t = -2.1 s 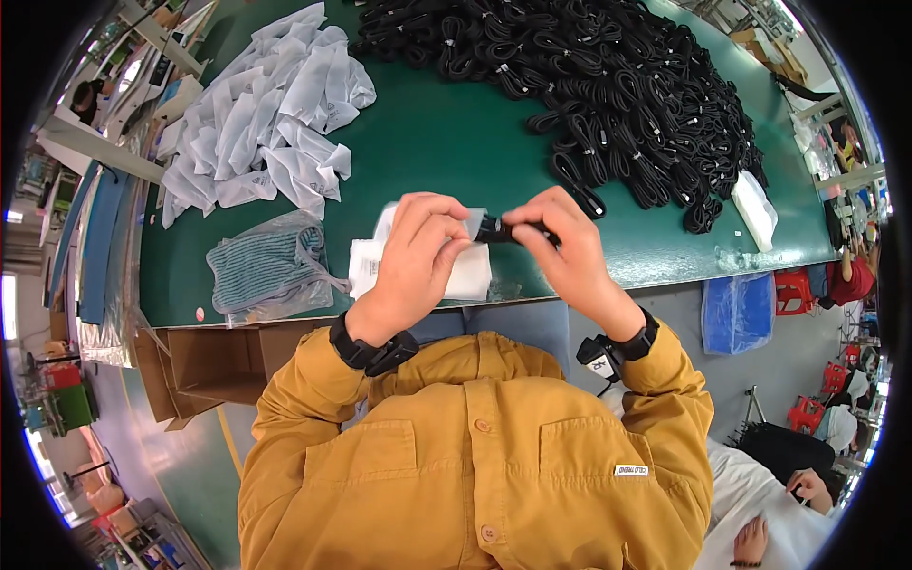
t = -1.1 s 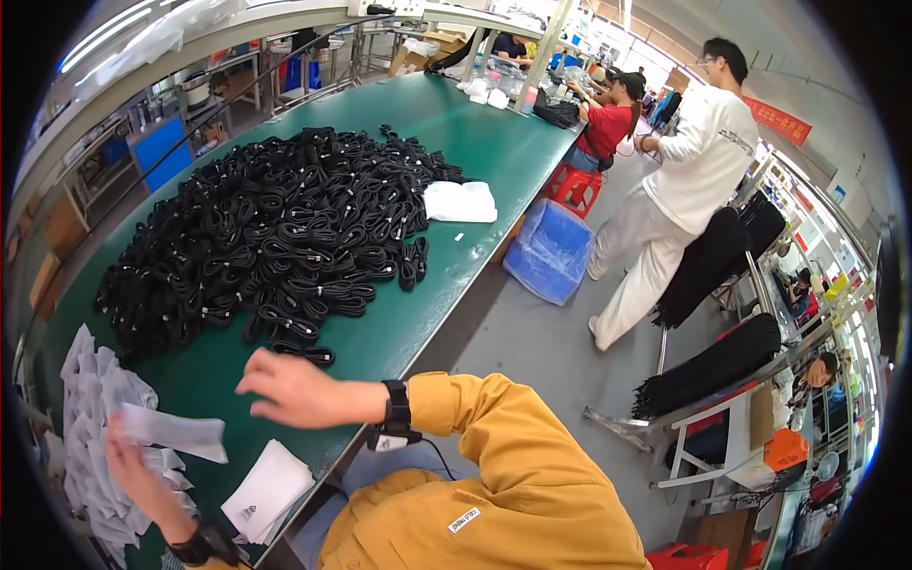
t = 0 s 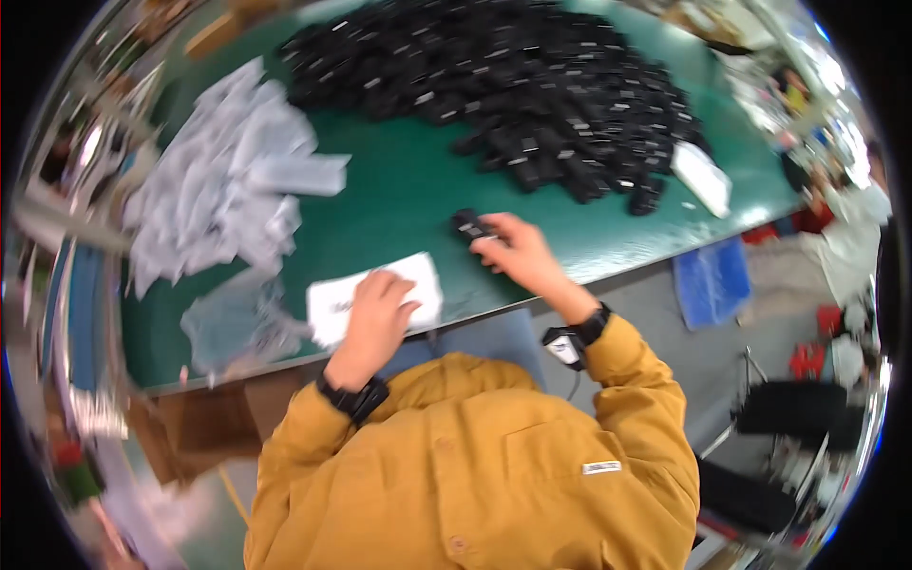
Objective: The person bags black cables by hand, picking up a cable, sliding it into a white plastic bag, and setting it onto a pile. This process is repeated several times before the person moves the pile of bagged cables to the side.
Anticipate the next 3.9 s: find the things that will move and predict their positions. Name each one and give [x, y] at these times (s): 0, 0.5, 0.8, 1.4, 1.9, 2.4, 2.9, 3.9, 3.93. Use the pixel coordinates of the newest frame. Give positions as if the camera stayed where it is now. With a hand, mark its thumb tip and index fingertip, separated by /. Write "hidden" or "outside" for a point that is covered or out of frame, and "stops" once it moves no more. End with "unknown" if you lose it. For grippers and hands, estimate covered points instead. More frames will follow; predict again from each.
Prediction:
coiled black cable: [477, 231] [453, 268] [453, 268] [452, 273] [432, 285] [435, 297] hidden hidden hidden
white plastic bag: [373, 298] [373, 298] [366, 307] [364, 306] [364, 305] [373, 284] [364, 256] [289, 206] [289, 206]
white plastic bag: hidden hidden hidden hidden hidden hidden [385, 309] [361, 299] [362, 299]
left hand: [415, 302]/[412, 288] [401, 300]/[399, 292] [418, 308]/[416, 292] [408, 304]/[403, 289] [390, 292]/[385, 287] [407, 303]/[408, 299] [342, 228]/[344, 230] [382, 295]/[378, 293] [382, 294]/[378, 292]
right hand: [477, 244]/[477, 223] [459, 282]/[451, 253] [460, 282]/[450, 254] [458, 286]/[448, 258] [448, 294]/[429, 271] [442, 301]/[433, 290] [404, 258]/[401, 229] [463, 229]/[467, 212] [458, 236]/[461, 218]

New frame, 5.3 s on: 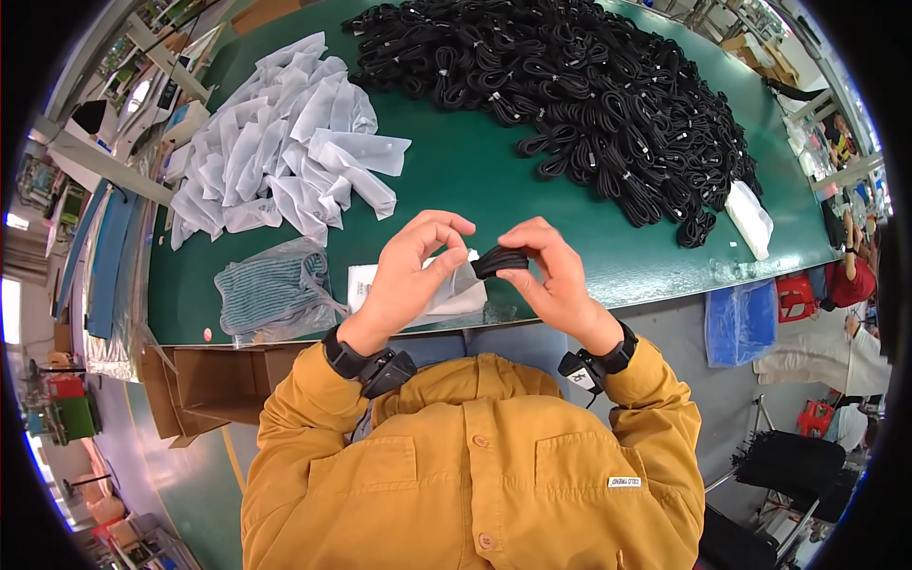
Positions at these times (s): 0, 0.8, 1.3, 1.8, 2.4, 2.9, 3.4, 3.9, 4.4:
coiled black cable: [500, 261] [469, 250] hidden hidden hidden hidden hidden hidden hidden
white plastic bag: [445, 278] [436, 297] [454, 244] [342, 164] stops
coiled black cable: hidden hidden hidden hidden [604, 203] [519, 206] [537, 225] [494, 282] [476, 287]
left hand: [465, 255]/[459, 256] [447, 219]/[464, 225] [452, 213]/[466, 204] [373, 212]/[370, 188] [446, 289]/[442, 280] [439, 287]/[437, 283] [465, 285]/[457, 283] [454, 274]/[450, 274] [436, 280]/[435, 278]
right hand: [497, 275]/[499, 250] [460, 269]/[467, 254] [465, 235]/[476, 232] [608, 186]/[624, 180] [602, 195]/[612, 195] [531, 227]/[539, 219] [538, 247]/[540, 241] [521, 298]/[513, 277] [501, 305]/[478, 285]

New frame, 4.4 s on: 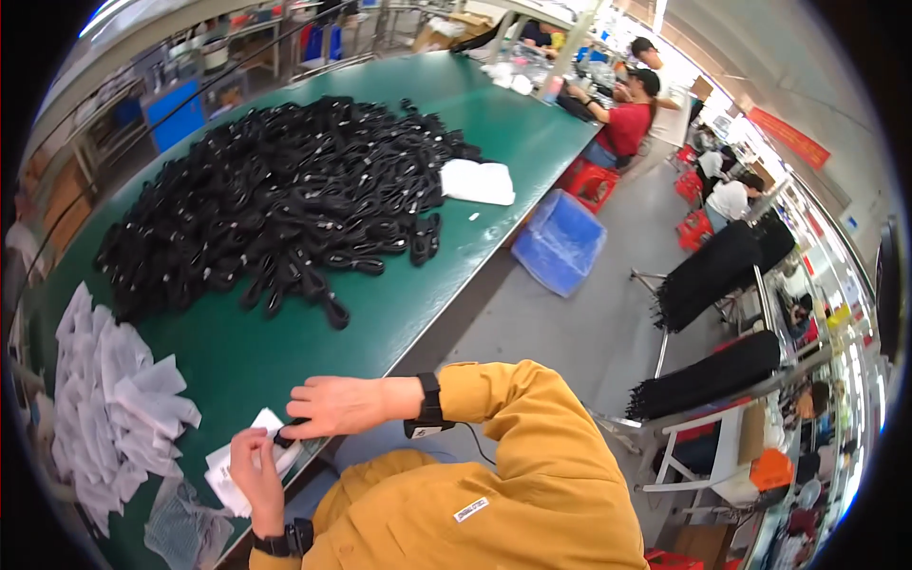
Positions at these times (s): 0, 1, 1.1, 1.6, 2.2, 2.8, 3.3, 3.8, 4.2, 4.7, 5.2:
coiled black cable: [289, 432] [298, 358] [320, 334] [301, 417] [301, 430] hidden hidden hidden hidden hidden hidden
white plastic bag: [245, 456] [260, 449] [259, 448] [264, 450] [260, 447] [258, 427] [162, 382] stops
coiled black cable: hidden hidden hidden hidden hidden hidden hidden hidden [345, 293] [295, 351] [329, 369]
white plastic bag: hidden hidden hidden hidden hidden hidden [258, 455] [258, 455] [255, 455] [252, 460] [233, 470]
left hand: [266, 444]/[264, 444] [266, 435]/[261, 433] [270, 431]/[266, 430] [270, 431]/[264, 430] [282, 440]/[275, 442] [220, 399]/[227, 401] [220, 433]/[211, 420] [284, 445]/[272, 442] [283, 438]/[277, 441] [277, 432]/[274, 432] [228, 469]/[215, 461]
right hand: [318, 430]/[289, 429] [300, 344]/[303, 344] [306, 309]/[304, 318] [316, 425]/[289, 408] [280, 418]/[289, 405] [255, 428]/[251, 415] [317, 302]/[316, 280] [323, 300]/[321, 277] [341, 271]/[343, 258] [322, 346]/[308, 331] [332, 373]/[317, 360]

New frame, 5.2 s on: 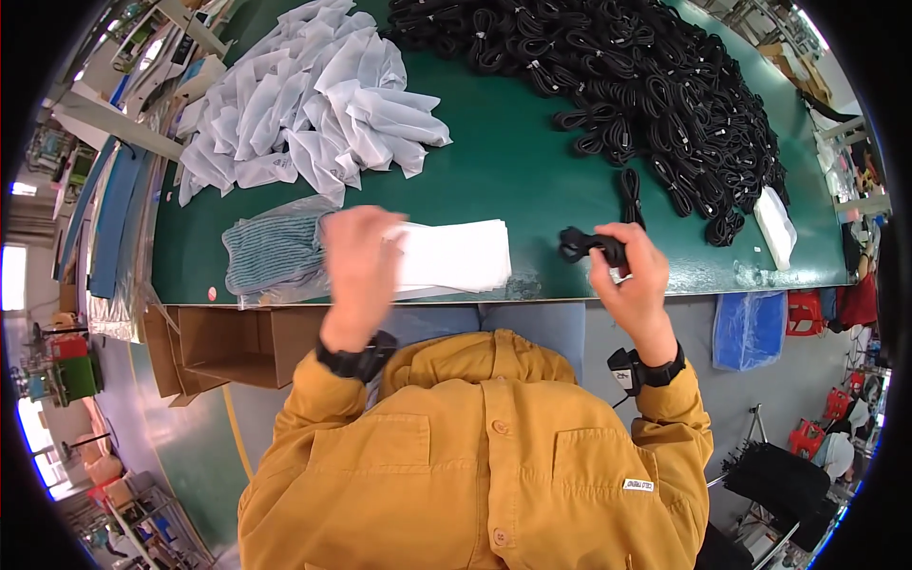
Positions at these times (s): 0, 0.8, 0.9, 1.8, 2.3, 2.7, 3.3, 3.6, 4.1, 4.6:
coiled black cable: [594, 248] [565, 224] [559, 229] [511, 258] [501, 204] [497, 206] hidden hidden hidden hidden
white plastic bag: [406, 249] [425, 259] [426, 256] [438, 229] [440, 235] [444, 232] [461, 225] [388, 110] [360, 120] [360, 120]
coiled black cable: [630, 199] [630, 199] [630, 199] [630, 199] [630, 199] [630, 199] [630, 199] [630, 199] [592, 217] [525, 254]
left hand: [393, 242]/[389, 226] [471, 269]/[473, 258] [473, 269]/[472, 258] [478, 259]/[478, 255] [467, 186]/[463, 189] [462, 170]/[464, 177] [468, 174]/[484, 173] [326, 97]/[332, 91] [486, 270]/[483, 259] [476, 250]/[471, 249]
right hand: [591, 253]/[594, 232] [563, 237]/[562, 220] [557, 244]/[553, 227] [512, 263]/[510, 250] [498, 224]/[512, 190] [492, 231]/[498, 192] [488, 235]/[491, 223] [626, 172]/[632, 162] [595, 216]/[598, 194] [529, 269]/[526, 235]

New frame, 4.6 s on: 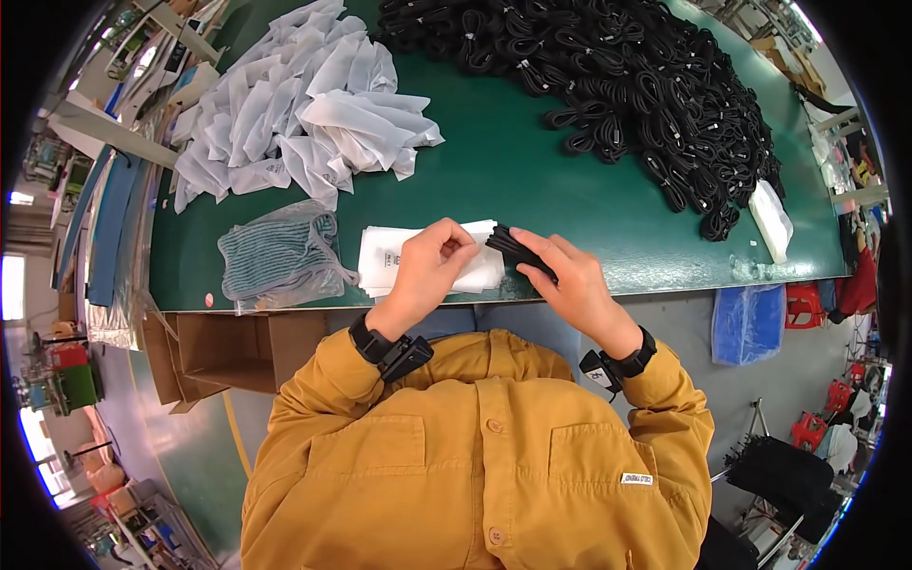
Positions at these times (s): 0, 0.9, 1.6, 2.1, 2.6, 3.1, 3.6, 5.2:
coiled black cable: [522, 254] [508, 249] [506, 202] hidden hidden hidden hidden hidden
white plastic bag: [430, 258] [431, 250] [485, 226] [369, 99] hidden hidden hidden hidden
pile of bagged cables: [292, 111] [292, 111] [292, 111] [292, 111] [285, 108] [268, 100] stops
left hand: [472, 250]/[468, 249] [471, 243]/[467, 239] [483, 185]/[480, 183] [351, 72]/[349, 53] [372, 159]/[398, 119] [333, 129]/[354, 90] [311, 225]/[305, 187] [472, 253]/[467, 251]
right hand: [526, 268]/[523, 234] [526, 265]/[520, 238] [514, 220]/[519, 187] [496, 147]/[491, 120] [419, 57]/[414, 23] [434, 67]/[419, 43] [482, 128]/[453, 104] [537, 259]/[542, 236]

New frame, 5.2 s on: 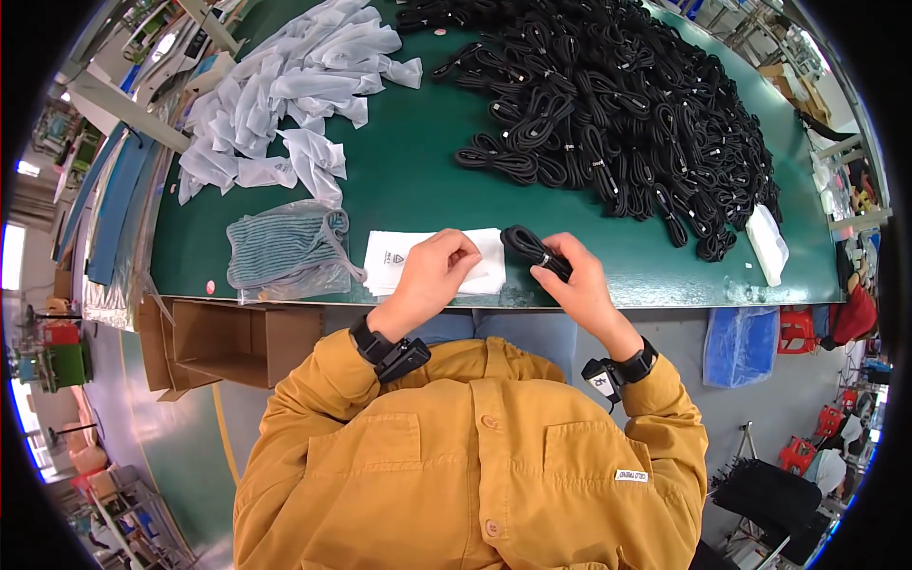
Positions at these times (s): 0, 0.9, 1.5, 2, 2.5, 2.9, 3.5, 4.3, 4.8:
coiled black cable: [536, 252] [521, 225] hidden hidden hidden hidden hidden hidden hidden
white plastic bag: [435, 262] [469, 217] [381, 122] stops
coiled black cable: [494, 160] [494, 160] [494, 160] [526, 244] [523, 274] [520, 244] hidden hidden hidden
white plastic bag: hidden [439, 261] [439, 261] [434, 262] [442, 249] [476, 246] [421, 118] [390, 123] [390, 123]
coiled black cable: hidden hidden hidden [518, 172] [518, 172] [518, 172] [518, 172] [532, 218] [533, 225]
left hand: [475, 260]/[470, 258] [483, 212]/[480, 207] [470, 246]/[470, 225] [470, 262]/[466, 260] [473, 269]/[472, 265] [481, 245]/[477, 239] [384, 106]/[380, 99] [485, 271]/[480, 256] [481, 275]/[482, 262]
right hand: [537, 270]/[543, 247] [510, 230]/[519, 199] [522, 190]/[519, 163] [543, 260]/[547, 246] [538, 282]/[539, 266] [517, 259]/[508, 232] [536, 176]/[535, 152] [556, 238]/[562, 225] [549, 242]/[555, 227]

